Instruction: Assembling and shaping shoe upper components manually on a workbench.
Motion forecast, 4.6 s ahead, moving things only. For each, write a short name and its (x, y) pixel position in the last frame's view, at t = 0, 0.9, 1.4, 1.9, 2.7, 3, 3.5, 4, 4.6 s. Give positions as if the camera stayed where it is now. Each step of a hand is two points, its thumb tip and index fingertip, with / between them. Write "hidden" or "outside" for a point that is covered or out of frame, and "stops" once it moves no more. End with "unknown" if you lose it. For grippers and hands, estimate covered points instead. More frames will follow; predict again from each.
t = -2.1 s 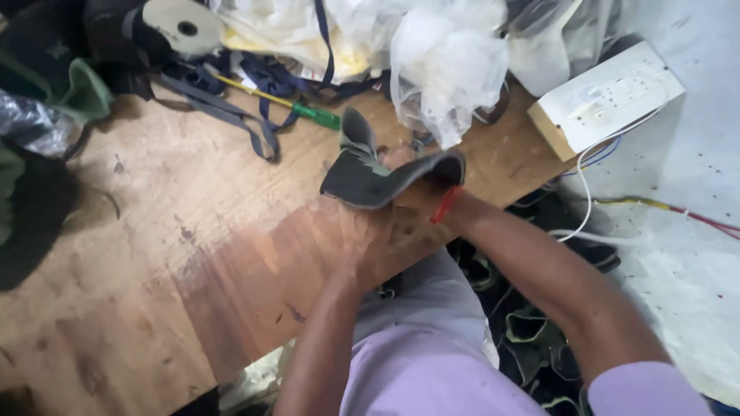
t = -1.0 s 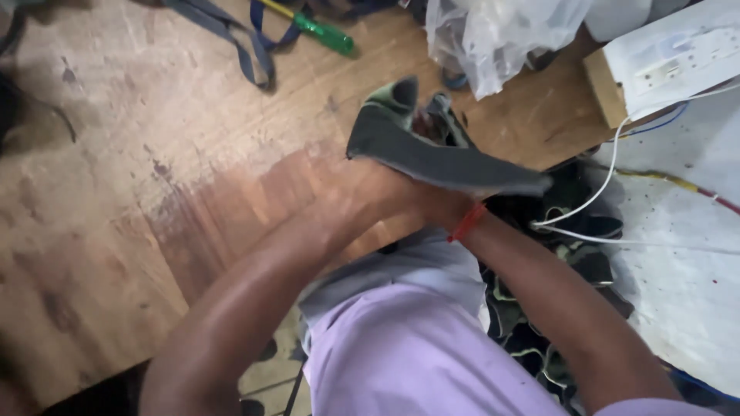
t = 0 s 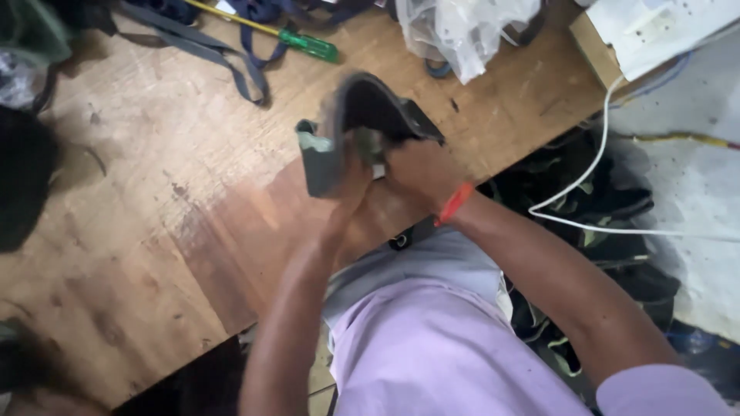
black shoe upper with green collar: (358, 127) (383, 165) (377, 135) (414, 163) (408, 140) (377, 122) (301, 131) (298, 122) (309, 132)
left hand: (361, 158)/(344, 115) (377, 124)/(370, 110) (392, 147)/(387, 112) (404, 173)/(390, 139) (420, 171)/(420, 155) (380, 181)/(377, 171) (328, 121)/(333, 115) (331, 114)/(334, 106) (342, 143)/(335, 144)
right hand: (391, 162)/(392, 158) (390, 163)/(377, 125) (411, 157)/(398, 134) (440, 109)/(407, 109) (403, 139)/(397, 111) (354, 153)/(340, 118) (343, 131)/(342, 111) (360, 134)/(352, 123) (362, 131)/(357, 119)

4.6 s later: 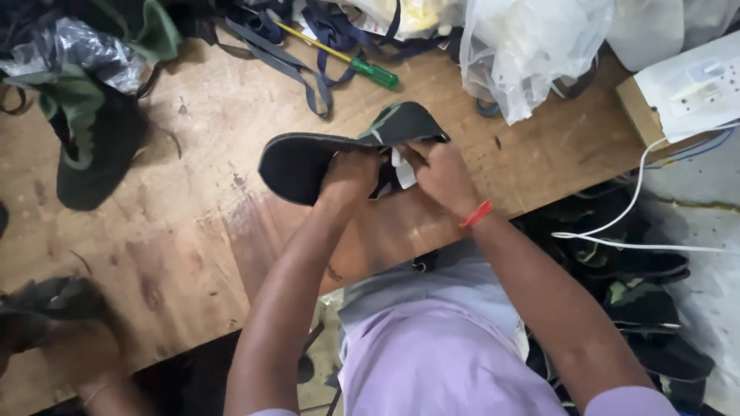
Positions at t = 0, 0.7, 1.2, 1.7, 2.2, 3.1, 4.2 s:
black shoe upper with green collar: (353, 148) (373, 153) (376, 152) (388, 166) (406, 158) (419, 138) (397, 155)
left hand: (380, 162)/(373, 163) (398, 165)/(399, 140) (400, 156)/(398, 128) (402, 172)/(401, 143) (418, 202)/(423, 172) (413, 146)/(402, 136) (395, 183)/(398, 169)
right hand: (401, 153)/(398, 143) (417, 163)/(406, 147) (425, 160)/(419, 148) (438, 171)/(430, 156) (426, 157)/(429, 144) (433, 142)/(434, 129) (439, 162)/(433, 153)

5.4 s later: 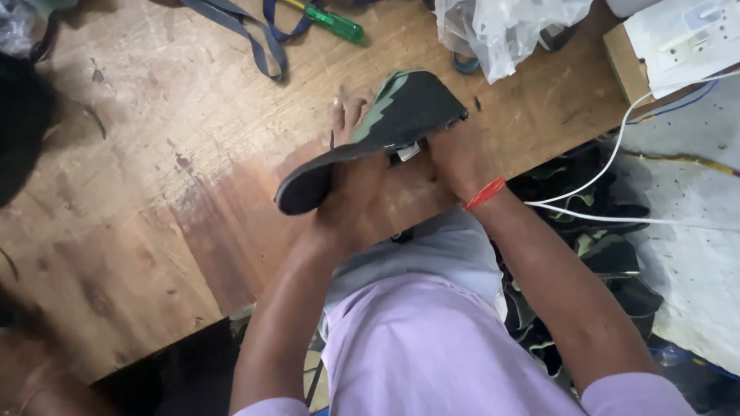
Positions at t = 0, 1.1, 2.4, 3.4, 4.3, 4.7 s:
black shoe upper with green collar: (379, 131) (380, 115) (364, 111) (389, 101) (363, 83) (406, 97)
left hand: (387, 140)/(392, 101) (383, 117)/(393, 88) (378, 137)/(375, 106) (413, 173)/(416, 151) (394, 124)/(364, 82) (366, 126)/(375, 104)
right hand: (429, 133)/(424, 123) (429, 140)/(424, 128) (393, 186)/(390, 131) (421, 149)/(406, 117) (414, 155)/(410, 143) (414, 136)/(396, 104)

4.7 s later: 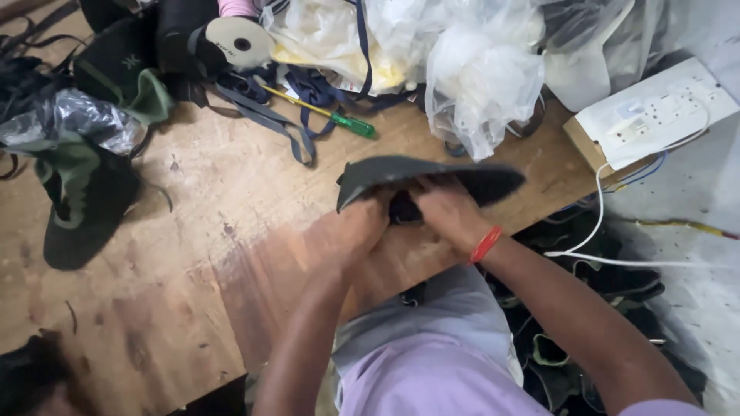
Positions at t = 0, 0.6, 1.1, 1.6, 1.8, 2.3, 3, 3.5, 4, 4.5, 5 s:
black shoe upper with green collar: (416, 179) (423, 180) (417, 180) (411, 184) (399, 186) (392, 178) (406, 189) (413, 174) (408, 173) (411, 176) (417, 175)
left hand: (383, 202)/(391, 184) (384, 175)/(386, 160) (377, 201)/(369, 197) (368, 207)/(364, 188) (366, 202)/(367, 188) (367, 180)/(370, 174) (372, 209)/(369, 203) (372, 202)/(375, 197) (373, 206)/(373, 198) (381, 207)/(383, 201) (385, 209)/(388, 196)
right hand: (424, 210)/(407, 185) (423, 209)/(407, 179) (413, 205)/(405, 184) (389, 191)/(373, 176) (387, 194)/(380, 173) (369, 188)/(369, 176) (388, 200)/(389, 189) (383, 193)/(387, 164) (404, 174)/(396, 158) (399, 170)/(394, 155) (417, 186)/(407, 171)

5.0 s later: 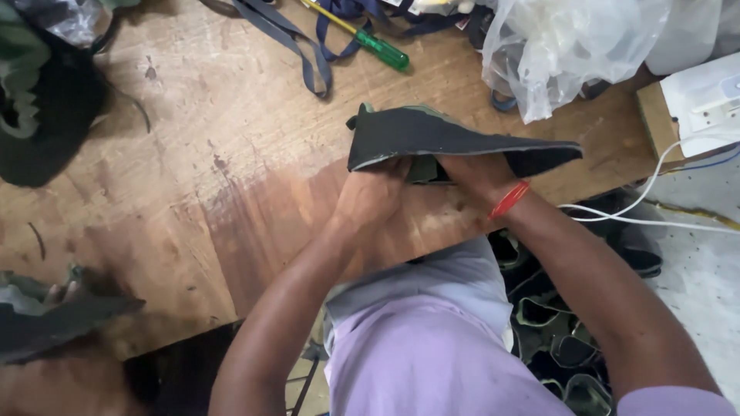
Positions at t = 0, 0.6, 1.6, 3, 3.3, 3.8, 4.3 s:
black shoe upper with green collar: (40, 106) (40, 106) (40, 106) (40, 106) (40, 106) (40, 106) (54, 96)
left hand: (403, 173)/(407, 159) (421, 210)/(418, 151) (460, 243)/(446, 199) (379, 159)/(396, 118) (384, 138)/(400, 105) (270, 113)/(274, 74) (80, 78)/(47, 58)
right hand: (443, 151)/(433, 131) (447, 171)/(439, 143) (431, 163)/(417, 144) (413, 206)/(425, 159) (436, 315)/(417, 280) (502, 180)/(501, 156) (477, 194)/(480, 167)

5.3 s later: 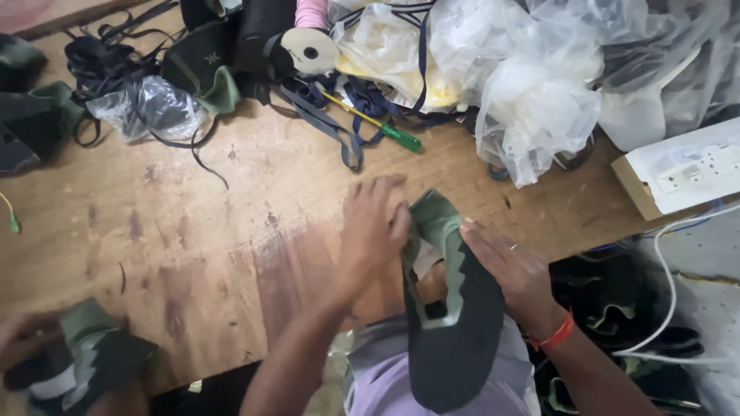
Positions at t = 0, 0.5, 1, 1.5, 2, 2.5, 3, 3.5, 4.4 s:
black shoe upper with green collar: (451, 303) (460, 323) (462, 337) (454, 308) (424, 196) (403, 185) (444, 183) (443, 194) (445, 173)
left hand: (404, 205)/(400, 179) (385, 206)/(385, 207) (345, 196)/(364, 175) (400, 220)/(424, 195) (420, 259)/(426, 242) (410, 222)/(415, 199) (421, 224)/(424, 217) (441, 253)/(437, 209) (444, 229)/(431, 206)
right hand: (476, 259)/(467, 223) (485, 276)/(462, 249) (481, 295)/(456, 273) (476, 254)/(463, 217) (469, 213)/(470, 212) (409, 207)/(407, 196) (452, 206)/(452, 201) (451, 221)/(451, 212) (427, 202)/(428, 200)

